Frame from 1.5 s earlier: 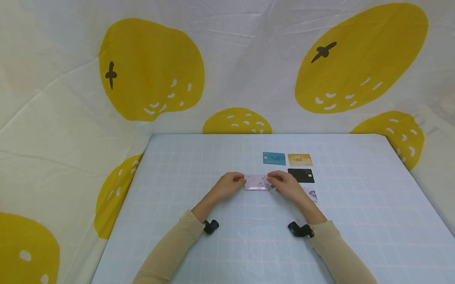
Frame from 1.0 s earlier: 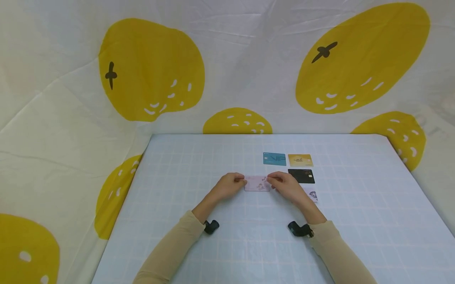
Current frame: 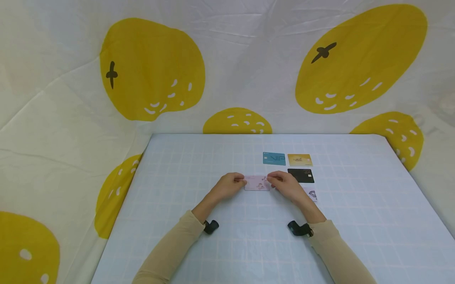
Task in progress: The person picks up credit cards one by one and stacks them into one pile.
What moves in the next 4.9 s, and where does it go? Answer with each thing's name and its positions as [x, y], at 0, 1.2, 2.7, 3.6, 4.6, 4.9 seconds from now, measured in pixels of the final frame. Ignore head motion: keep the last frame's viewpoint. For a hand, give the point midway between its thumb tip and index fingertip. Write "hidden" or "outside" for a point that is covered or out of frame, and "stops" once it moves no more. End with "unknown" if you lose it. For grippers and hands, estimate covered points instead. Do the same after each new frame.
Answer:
blue VIP credit card: [274, 159] [274, 159] [274, 158] [274, 158] [269, 160] [265, 162]
left hand: [245, 181] [262, 155] [266, 158] [264, 156] [258, 155] [253, 158]
right hand: [268, 179] [289, 155] [285, 158] [284, 157] [283, 157] [278, 159]

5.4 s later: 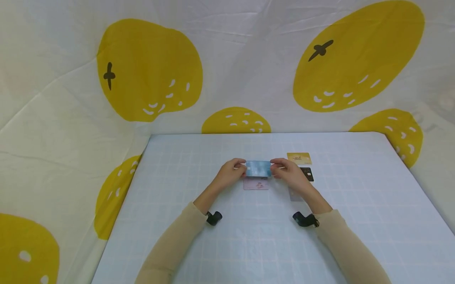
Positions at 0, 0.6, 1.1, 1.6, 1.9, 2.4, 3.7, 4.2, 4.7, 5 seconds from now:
blue VIP credit card: [258, 169] [258, 178] [258, 180] [257, 179] [257, 179] [256, 181] [260, 181] stops
left hand: [246, 165] [243, 174] [244, 177] [244, 178] [244, 178] [244, 178] [244, 175] [264, 162] [283, 157] [288, 156]
right hand: [272, 165] [269, 174] [268, 177] [266, 178] [266, 178] [266, 179] [269, 177] [289, 165] [309, 154] [310, 155]

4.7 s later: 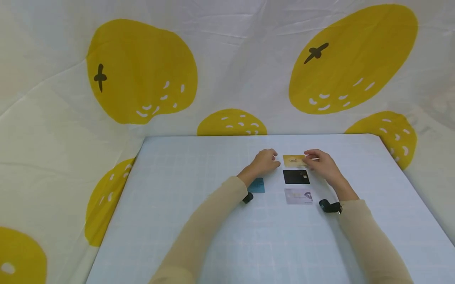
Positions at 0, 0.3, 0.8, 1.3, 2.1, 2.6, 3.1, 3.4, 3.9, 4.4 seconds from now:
gold credit card: [294, 161] [294, 161] [295, 161] [296, 160] [297, 160] [295, 159] [289, 159] [281, 161] [266, 165] [256, 172]
left hand: [278, 160] [284, 158] [286, 161] [285, 161] [285, 160] [283, 154] [277, 154] [269, 156] [255, 160] [244, 168]
right hand: [305, 156] [306, 157] [306, 160] [306, 160] [306, 159] [307, 157] [301, 157] [293, 158] [279, 161] [270, 169]

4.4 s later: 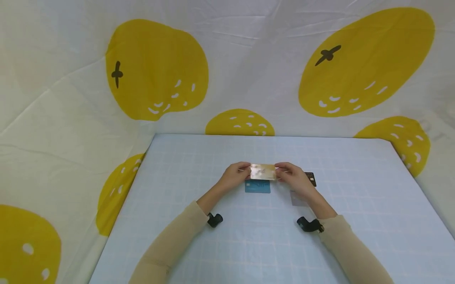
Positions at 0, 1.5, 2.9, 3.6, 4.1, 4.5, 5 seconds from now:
gold credit card: [263, 172] [257, 183] stops
left hand: [250, 168] [245, 180] [245, 181] [245, 178] [264, 171] [284, 170] [294, 175]
right hand: [277, 169] [270, 181] [269, 182] [271, 181] [285, 175] [305, 170] [314, 172]

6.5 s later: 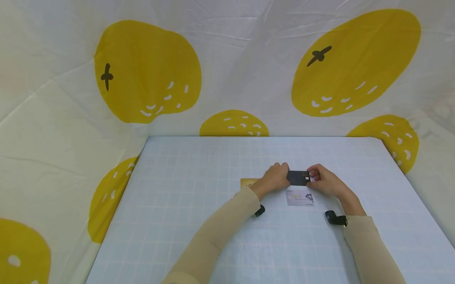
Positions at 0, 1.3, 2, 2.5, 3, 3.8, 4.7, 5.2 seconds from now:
black credit card: [299, 177] [296, 174] [279, 172] [260, 174] [251, 180] [249, 186] stops
left hand: [288, 179] [288, 169] [271, 166] [252, 168] [244, 173] [241, 179] stops
right hand: [309, 178] [310, 171] [294, 168] [277, 168] [269, 173] [266, 179] stops

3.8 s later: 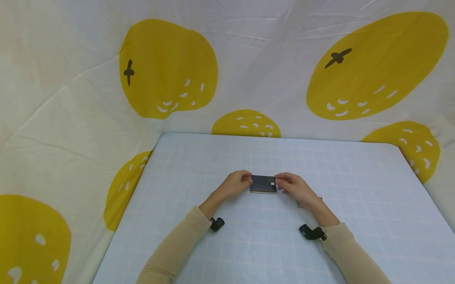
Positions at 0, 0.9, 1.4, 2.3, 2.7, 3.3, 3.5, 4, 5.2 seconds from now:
left hand: [252, 179] [252, 181] [252, 181] [251, 180] [251, 180] [263, 181] [274, 184] [299, 194] [300, 201]
right hand: [276, 180] [276, 182] [275, 181] [275, 182] [275, 181] [286, 183] [294, 185] [311, 186] [323, 203]

